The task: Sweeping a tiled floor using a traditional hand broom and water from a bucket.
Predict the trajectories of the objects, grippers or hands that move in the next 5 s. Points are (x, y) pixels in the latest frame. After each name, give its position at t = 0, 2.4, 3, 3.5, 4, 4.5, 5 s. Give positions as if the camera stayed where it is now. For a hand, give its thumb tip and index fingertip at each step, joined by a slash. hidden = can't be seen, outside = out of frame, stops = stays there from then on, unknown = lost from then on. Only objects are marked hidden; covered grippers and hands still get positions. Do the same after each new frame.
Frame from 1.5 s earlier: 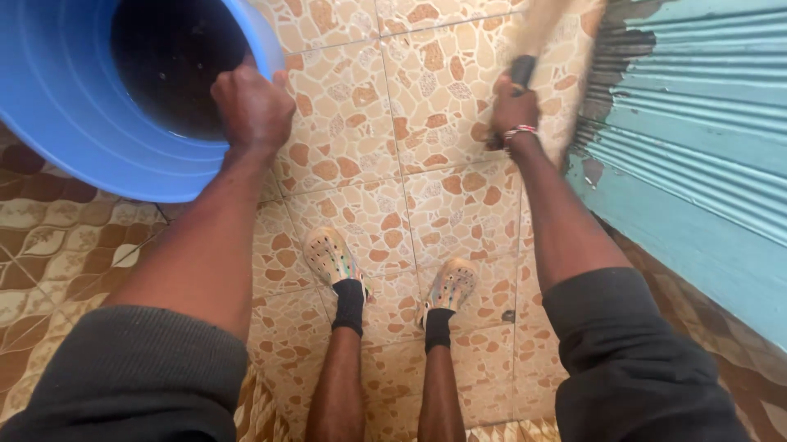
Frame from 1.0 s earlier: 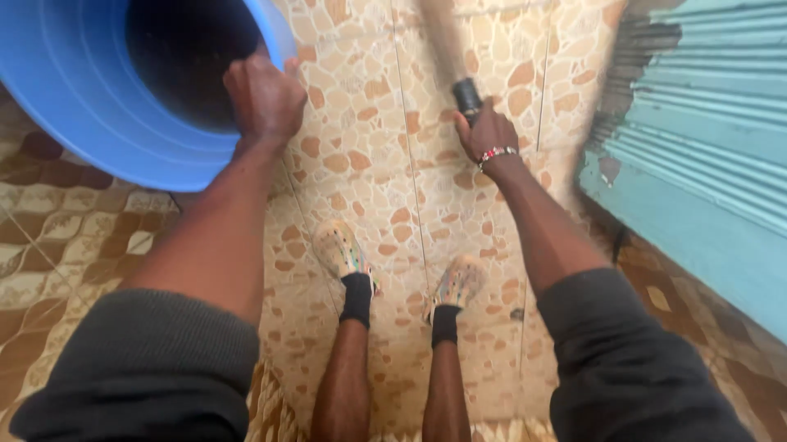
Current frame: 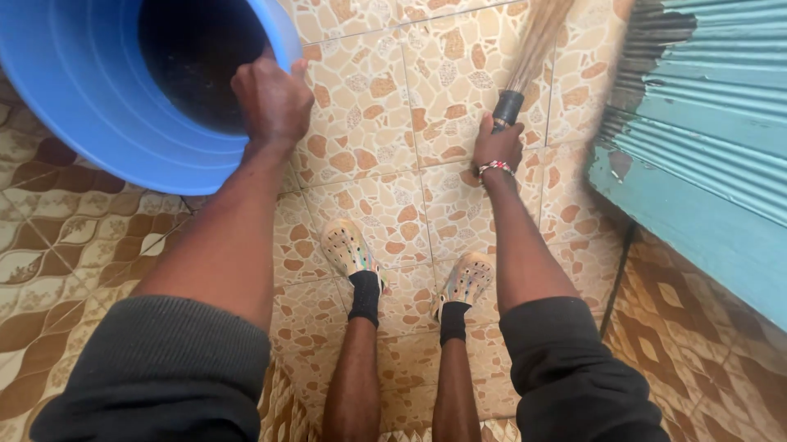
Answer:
blue plastic bucket: (157, 74) (209, 116) outside stops
straw hand broom with black binding: (520, 76) (530, 225) (486, 196) (412, 233) (353, 307) (317, 287) (375, 276)
left hand: (307, 66)/(293, 66) (314, 137)/(273, 101) (293, 225)/(232, 153) (295, 202)/(274, 187) (286, 242)/(233, 220) (313, 399)/(296, 391) (310, 342)/(302, 331)
right hand: (478, 122)/(506, 129) (501, 278)/(525, 281) (477, 246)/(501, 254) (453, 286)/(472, 275) (399, 345)/(415, 326) (363, 313)/(380, 296) (417, 321)/(438, 307)

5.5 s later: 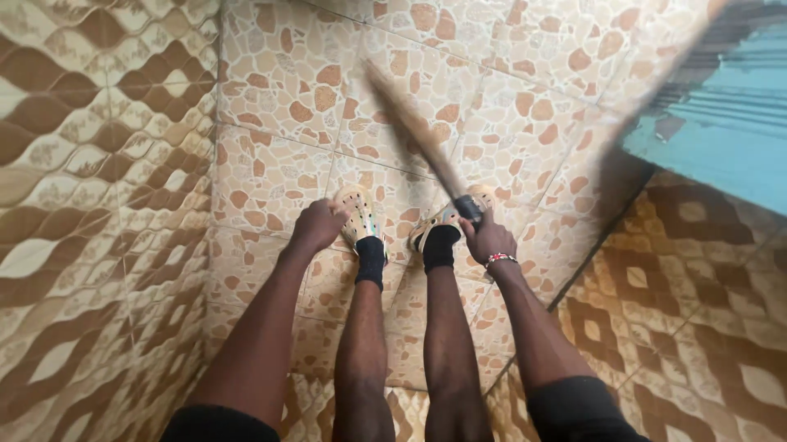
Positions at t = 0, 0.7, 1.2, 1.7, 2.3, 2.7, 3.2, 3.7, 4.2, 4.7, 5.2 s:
blue plastic bucket: outside outside outside outside outside outside outside outside (267, 19) (255, 35) (255, 35)
straw hand broom with black binding: (435, 160) (533, 135) (545, 73) outside outside outside outside outside outside (451, 24) (459, 32)
left hand: (350, 212)/(335, 207) (405, 154)/(389, 146) (383, 115)/(366, 114) (385, 25)/(381, 43) outside outside (354, 30)/(347, 25) (265, 62)/(263, 71) (226, 90)/(217, 103) (307, 99)/(311, 107) outside
right hand: (461, 219)/(486, 221) (490, 173)/(475, 192) (549, 142)/(539, 175) (653, 31)/(624, 74) (632, 13)/(620, 58) (653, 24)/(629, 66) outside/(582, 39) (561, 18)/(550, 53) (533, 30)/(527, 68) (481, 79)/(477, 103) (482, 79)/(478, 105)

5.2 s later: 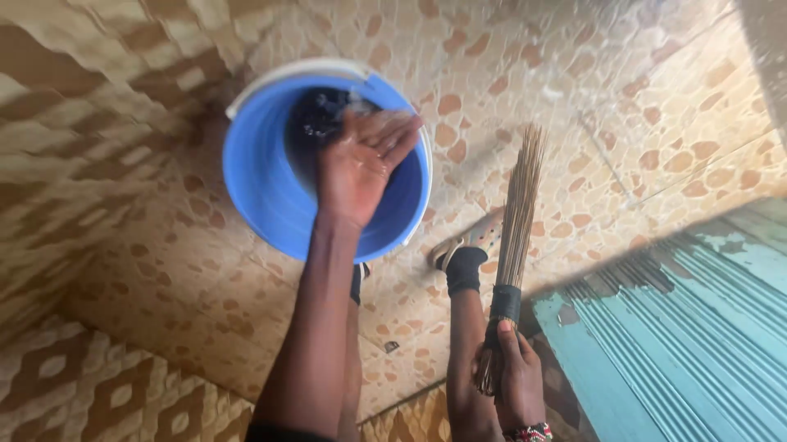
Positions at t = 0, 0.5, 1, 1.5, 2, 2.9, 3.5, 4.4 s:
blue plastic bucket: (327, 162) (327, 162) (327, 162) (327, 162) (367, 195) (373, 197) (378, 179) (406, 182)
straw hand broom with black binding: (513, 258) (512, 247) (528, 236) (483, 105) (502, 88) (555, 90) (553, 59) (621, 159)
left hand: (338, 98)/(374, 109) (331, 146)/(340, 144) (390, 90)/(395, 78) (414, 76)/(374, 45) (426, 78)/(389, 73) (424, 74)/(389, 57) (428, 66)/(402, 58) (443, 55)/(420, 59)
right hand: (506, 321)/(489, 332) (509, 324)/(493, 329) (518, 305)/(504, 314) (494, 170)/(516, 158) (511, 149)/(533, 147) (523, 141)/(531, 155) (533, 99)/(500, 140) (587, 189)/(567, 206)

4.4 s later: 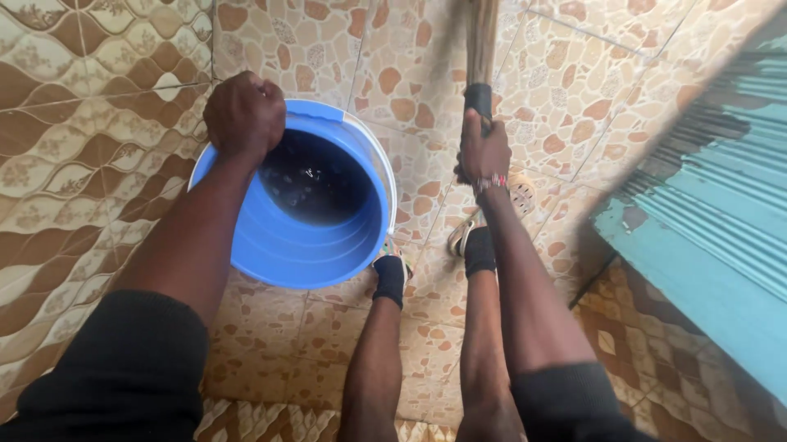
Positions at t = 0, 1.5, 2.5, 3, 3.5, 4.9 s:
blue plastic bucket: (298, 193) (292, 175) (295, 185) (296, 178) stops
straw hand broom with black binding: (480, 68) outside outside (630, 10) (520, 125) (689, 23)
left hand: (267, 83)/(259, 95) (395, 124)/(377, 113) (389, 134)/(375, 128) (394, 126)/(380, 123) (390, 117)/(377, 118) (391, 115)/(379, 118)
right hand: (460, 112)/(469, 135) (730, 42)/(775, 41) outside/(638, 33) (601, 46)/(604, 76) (534, 184)/(553, 191) (687, 43)/(647, 75)

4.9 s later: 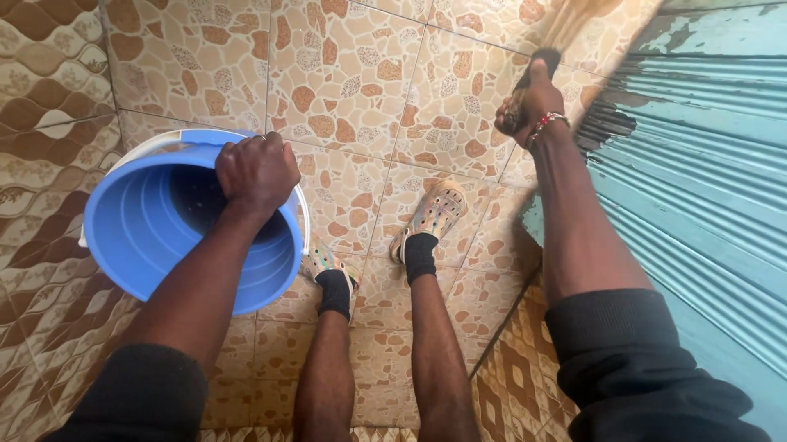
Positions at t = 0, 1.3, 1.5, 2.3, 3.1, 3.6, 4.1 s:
blue plastic bucket: (194, 221) (193, 224) (196, 227) (179, 234) (208, 223) (254, 212) (178, 229)
straw hand broom with black binding: (559, 39) (544, 78) (453, 126) (436, 130) (366, 278) (415, 292) (397, 269)
left hand: (288, 148)/(276, 152) (291, 145)/(280, 146) (293, 148)/(282, 148) (251, 214)/(248, 210) (137, 251)/(134, 247) (199, 261)/(197, 253) (177, 300)/(164, 295)
right hand: (559, 58)/(534, 87) (511, 121)/(508, 143) (451, 187)/(464, 197) (429, 185)/(441, 203) (373, 337)/(369, 352) (416, 348)/(407, 363) (414, 338)/(416, 352)

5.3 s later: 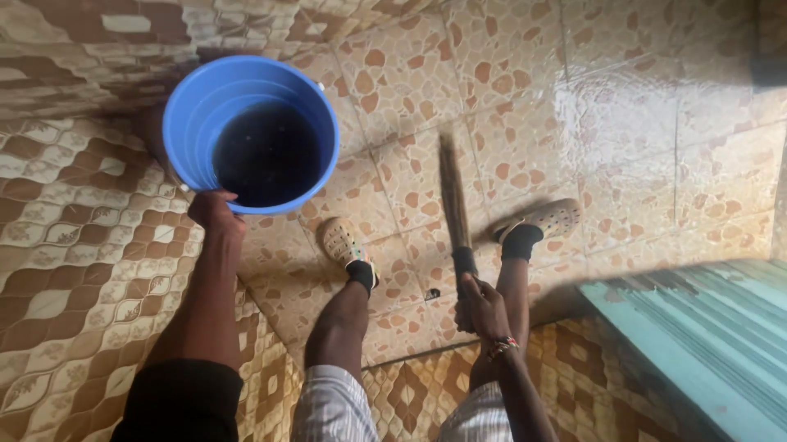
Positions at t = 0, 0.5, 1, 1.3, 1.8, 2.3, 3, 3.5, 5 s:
blue plastic bucket: (252, 135) (269, 137) (245, 110) (245, 110) (245, 110) (237, 104) (233, 115) (231, 117) (261, 128)
straw hand broom with black binding: (459, 227) (434, 195) (388, 156) (410, 156) (381, 133) (377, 136) (396, 122) (425, 113) (545, 143)
left hand: (229, 191)/(218, 189) (222, 168)/(214, 164) (256, 130)/(261, 129) (243, 94)/(249, 101) (323, 96)/(282, 71) (304, 107)/(294, 107) (300, 113)/(291, 113) (289, 110)/(277, 117) (273, 124)/(246, 107)
right hand: (468, 274)/(461, 287) (441, 243)/(447, 253) (386, 202)/(391, 208) (407, 198)/(410, 208) (377, 176)/(387, 178) (379, 175)/(395, 179) (396, 152)/(410, 160) (407, 148)/(419, 159) (519, 170)/(525, 188)

